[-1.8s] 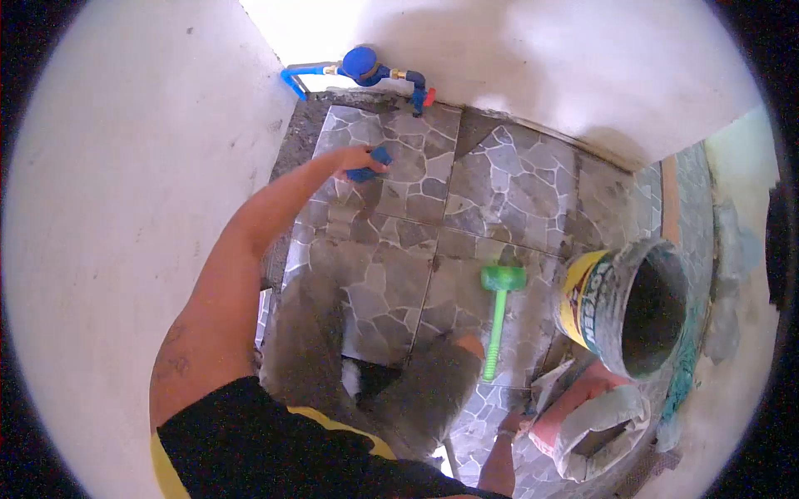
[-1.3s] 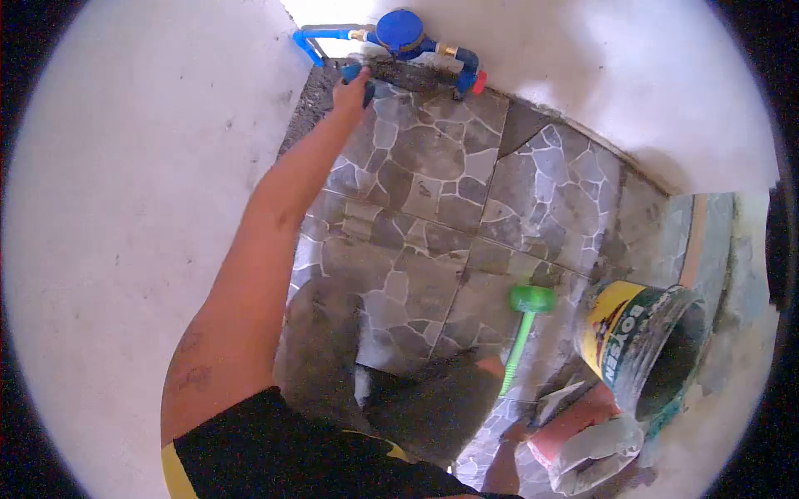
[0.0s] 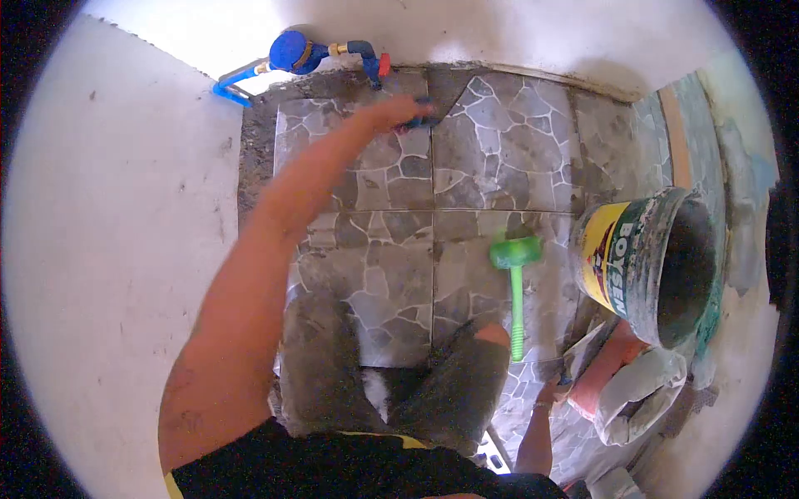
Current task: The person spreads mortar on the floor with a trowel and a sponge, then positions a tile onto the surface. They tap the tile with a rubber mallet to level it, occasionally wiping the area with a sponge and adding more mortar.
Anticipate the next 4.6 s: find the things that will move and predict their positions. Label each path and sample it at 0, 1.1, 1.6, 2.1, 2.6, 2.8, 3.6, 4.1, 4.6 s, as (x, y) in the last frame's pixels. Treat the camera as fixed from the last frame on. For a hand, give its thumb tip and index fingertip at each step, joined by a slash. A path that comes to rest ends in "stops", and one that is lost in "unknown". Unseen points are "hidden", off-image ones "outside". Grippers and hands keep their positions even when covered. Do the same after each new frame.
blue sponge: (418, 114) (287, 162) (699, 354) hidden hidden hidden hidden hidden hidden
trowel with blue handle: (572, 364) (572, 361) (571, 359) (566, 374) (517, 289) (458, 181) (421, 102) (416, 105) (417, 89)
left hand: (435, 117)/(431, 118) (282, 142)/(288, 148) (688, 298)/(677, 227) (236, 392)/(234, 393) (270, 294)/(258, 277) (362, 267)/(365, 259) (358, 261)/(358, 256) stops
right hand: (559, 371)/(568, 375) (558, 369)/(565, 373) (553, 371)/(565, 371) (552, 393)/(561, 388) (509, 316)/(520, 302) (461, 207)/(472, 196) (426, 125)/(436, 119) (419, 125)/(432, 117) (426, 100)/(435, 93)

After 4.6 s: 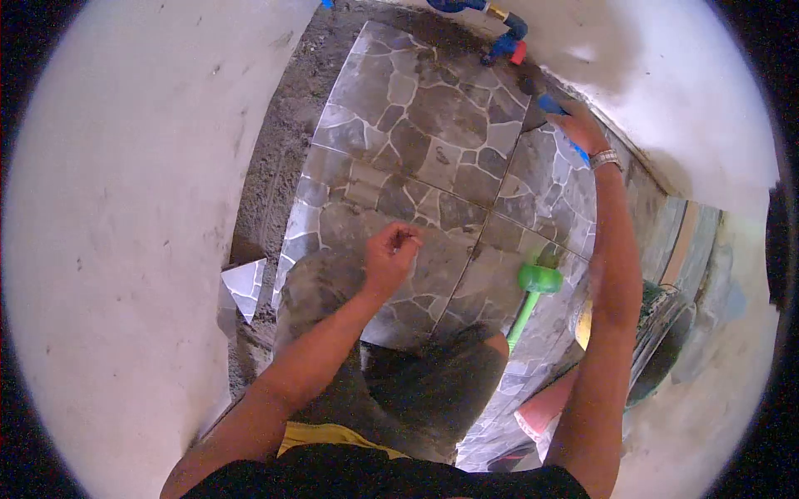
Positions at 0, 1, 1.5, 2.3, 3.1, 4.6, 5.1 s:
trowel with blue handle: (543, 99) (546, 109) (562, 122) (532, 116) (538, 164) (514, 121) (544, 125)
right hand: (550, 115)/(555, 111) (548, 127)/(557, 129) (561, 138)/(569, 145) (525, 140)/(537, 137) (521, 184)/(533, 184) (506, 136)/(521, 132) (540, 137)/(549, 131)

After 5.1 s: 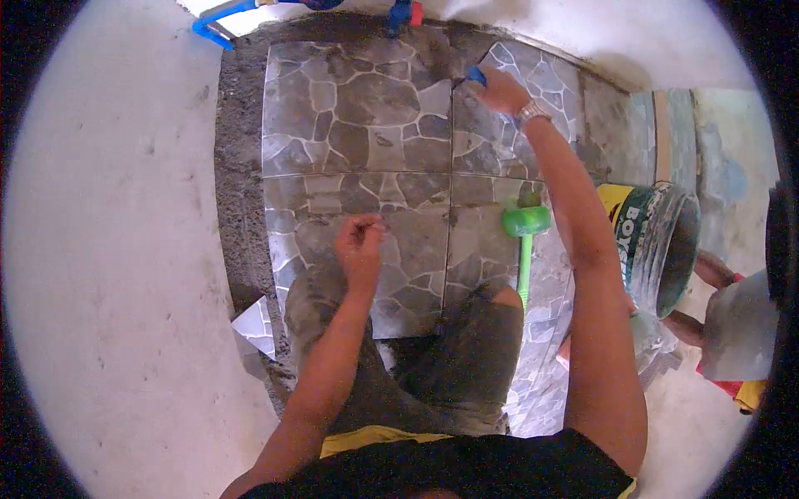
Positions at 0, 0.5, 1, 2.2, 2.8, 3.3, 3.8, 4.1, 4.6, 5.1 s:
trowel with blue handle: (468, 71) (448, 67) (568, 170) (570, 184) stops
triangular stone-pattern tile piece: (256, 326) (256, 326) (256, 326) (252, 350) (213, 344) (433, 164) (460, 55) (461, 67) stops
left hand: (376, 227)/(376, 222) (376, 225)/(377, 222) (264, 273)/(249, 253) (264, 368)/(260, 367) (248, 387)/(237, 380) (434, 219)/(421, 213) (450, 72)/(441, 60) (457, 52)/(455, 54) (452, 52)/(447, 58) (465, 49)/(447, 34)
right hand: (470, 85)/(477, 75) (456, 87)/(462, 75) (557, 176)/(570, 172) (525, 381)/(525, 379) (498, 412)/(501, 397) (447, 261)/(456, 242) (451, 217)/(448, 221) stops

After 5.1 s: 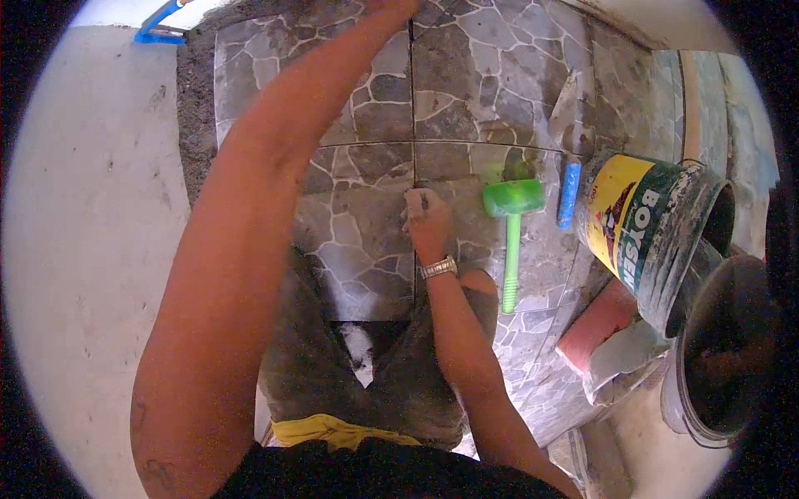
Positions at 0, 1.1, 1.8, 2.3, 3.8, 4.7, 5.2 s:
green rubber mallet: (513, 223) (513, 223) (515, 219) (526, 87) outside outside (453, 0)
triangular stone-pattern tile piece: (427, 12) outside outside outside outside stops
left hand: outside (430, 14)/outside (448, 17)/outside (425, 24)/outside (427, 26)/outside stops
right hand: (412, 193)/(410, 198) (412, 199)/(413, 198) (504, 270)/(519, 266) (518, 164)/(515, 171) (450, 50)/(463, 56) (454, 46)/(467, 53) (456, 54)/(468, 59)

